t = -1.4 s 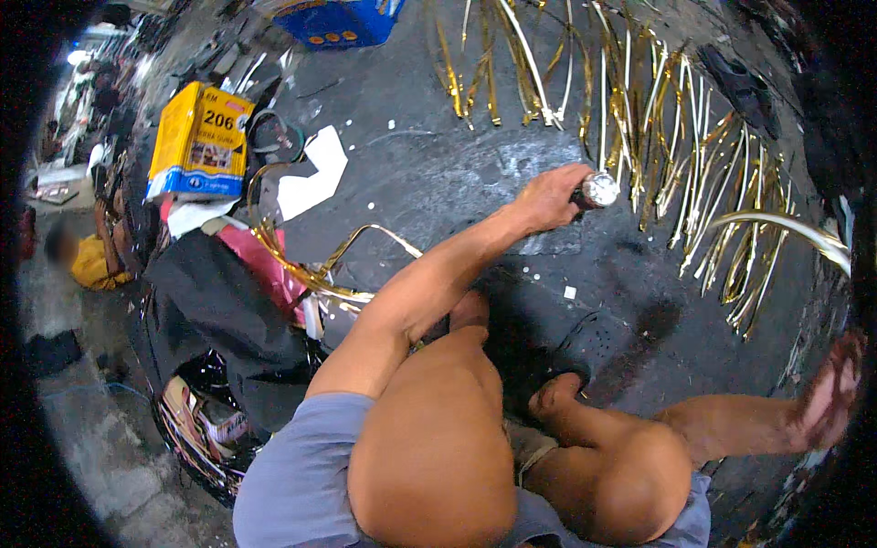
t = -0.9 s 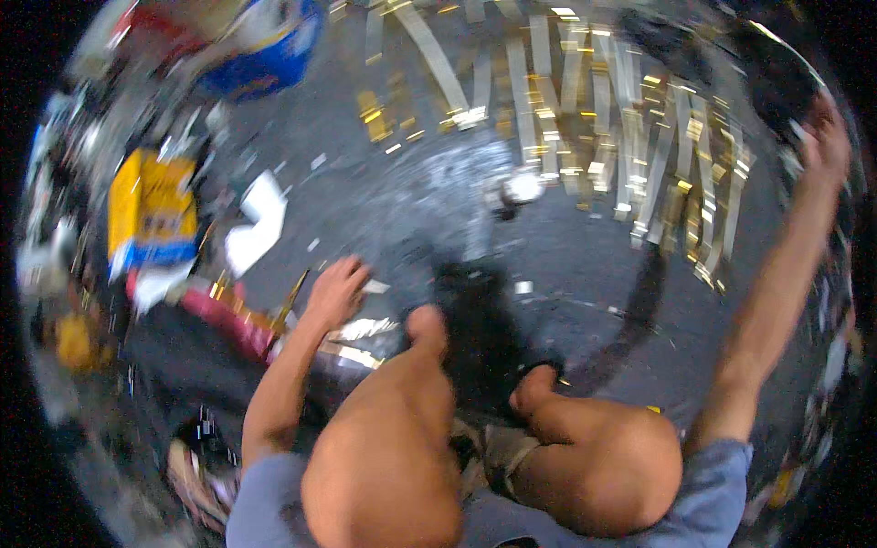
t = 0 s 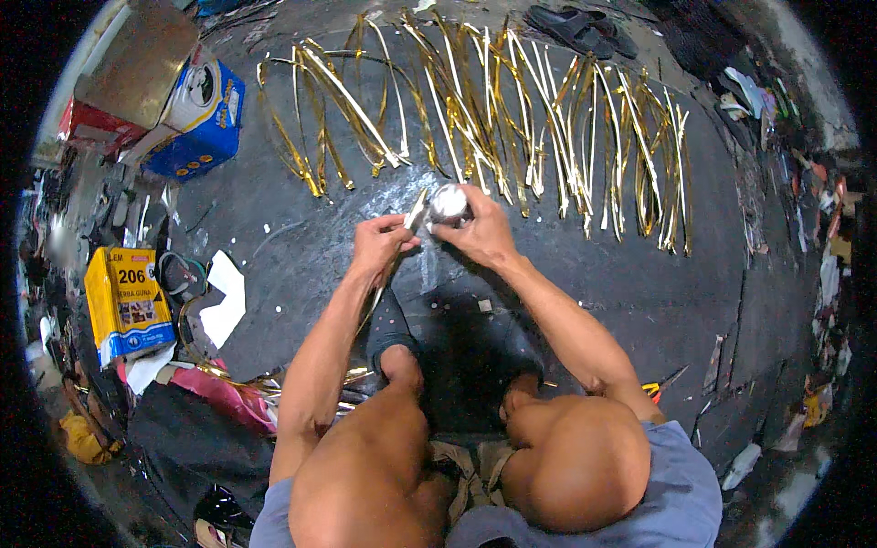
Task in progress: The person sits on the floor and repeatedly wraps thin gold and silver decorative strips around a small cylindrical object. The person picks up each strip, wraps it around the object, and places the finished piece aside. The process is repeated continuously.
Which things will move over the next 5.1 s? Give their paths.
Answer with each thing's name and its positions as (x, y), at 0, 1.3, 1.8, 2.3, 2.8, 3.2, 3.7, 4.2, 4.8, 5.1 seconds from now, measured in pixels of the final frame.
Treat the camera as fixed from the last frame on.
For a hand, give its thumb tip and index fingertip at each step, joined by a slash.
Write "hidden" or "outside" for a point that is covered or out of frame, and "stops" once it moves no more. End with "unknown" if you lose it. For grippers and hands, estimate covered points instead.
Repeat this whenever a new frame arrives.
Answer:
small cylindrical glue bottle: (447, 207) (435, 212) (441, 211) (441, 214) (435, 219) (435, 219) (435, 219) (435, 220) (428, 193) (483, 195)
gold and silver strip: (391, 267) (329, 319) (477, 201) (514, 169) (540, 147) (556, 133) hidden hidden hidden hidden
gold and silver strip: hidden hidden hidden hidden (298, 376) (274, 391) (277, 251) (368, 202) (395, 261) (417, 237)
left hand: (405, 234)/(408, 220) (442, 232)/(432, 195) (438, 227)/(436, 195) (451, 231)/(449, 191) (219, 354)/(220, 381) (208, 372)/(204, 382) (260, 295)/(252, 268) (370, 251)/(347, 240) (406, 242)/(415, 217) (409, 255)/(421, 232)
right hand: (438, 228)/(456, 189) (462, 224)/(470, 198) (514, 185)/(527, 175) unknown

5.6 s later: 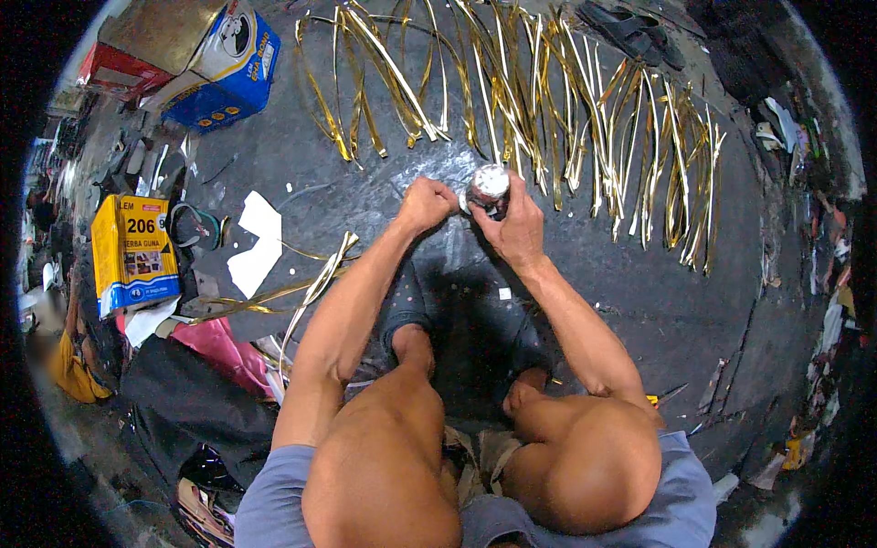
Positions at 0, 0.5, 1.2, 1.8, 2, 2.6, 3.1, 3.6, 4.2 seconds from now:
small cylindrical glue bottle: (489, 189) (492, 197) (498, 198) (493, 203) (493, 203) (483, 181) (524, 179) (475, 198) (484, 199)
gold and silver strip: (459, 203) (397, 232) (727, 92) (585, 1) (526, 107) hidden hidden hidden hidden
gold and silver strip: (315, 288) (315, 288) (315, 288) (348, 258) (360, 240) (411, 265) (466, 209) (366, 265) (542, 190)
left hand: (452, 205)/(454, 201) (494, 213)/(495, 179) (489, 210)/(493, 173) (345, 271)/(340, 266) (355, 249)/(355, 241) (437, 227)/(452, 202) (454, 209)/(456, 210) (478, 216)/(476, 180) (472, 216)/(484, 179)
right hand: (477, 209)/(506, 172) (508, 197)/(515, 183) (817, 167)/(811, 124) (613, 23)/(605, 26) (528, 160)/(532, 155) (473, 197)/(500, 177) (510, 194)/(537, 176) (501, 211)/(510, 183) (622, 186)/(634, 172)

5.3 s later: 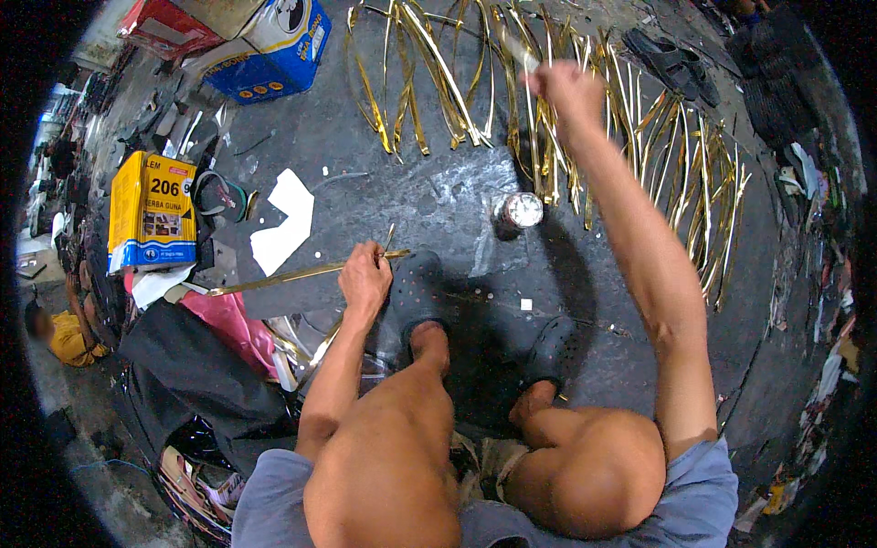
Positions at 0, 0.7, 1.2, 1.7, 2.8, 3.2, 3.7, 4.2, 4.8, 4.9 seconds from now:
small cylindrical glue bottle: (518, 214) (525, 183) (563, 193) (518, 207) (522, 208) (506, 210) (506, 210) (561, 195) (524, 203) (521, 207)
gold and silver strip: (340, 326) (453, 264) (514, 214) (392, 277) (826, 110) (776, 106) hidden hidden hidden hidden
gold and silver strip: (295, 275) (295, 275) (295, 275) (295, 275) (295, 275) (295, 275) (347, 282) (289, 282) (451, 290) (463, 292)
left hand: (384, 256)/(378, 252) (473, 227)/(483, 208) (490, 218)/(489, 214) (510, 223)/(515, 186) (502, 225)/(516, 184) (362, 271)/(368, 244) (362, 275)/(370, 253) (374, 271)/(379, 253) (472, 242)/(488, 221) (472, 246)/(489, 224)
right hand: (544, 74)/(547, 79) (511, 198)/(540, 177) (547, 204)/(573, 188) (527, 225)/(542, 197) (840, 149)/(834, 129) (779, 121)/(777, 120) (558, 241)/(571, 223) (530, 203)/(552, 189) (506, 214)/(549, 181) (509, 217)/(550, 186)

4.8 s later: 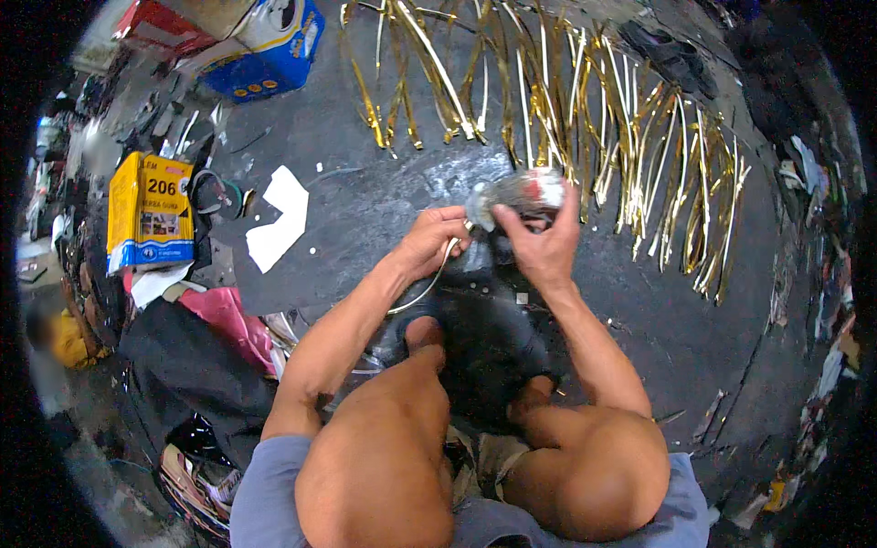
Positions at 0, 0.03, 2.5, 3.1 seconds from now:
gold and silver strip: hidden hidden (332, 359) (324, 312)
left hand: (467, 235)/(484, 215) (467, 240)/(485, 218) (307, 341)/(304, 320) (394, 272)/(402, 256)
right hand: (500, 207)/(544, 174) (503, 210)/(545, 179) (796, 153)/(792, 153) (514, 233)/(536, 179)

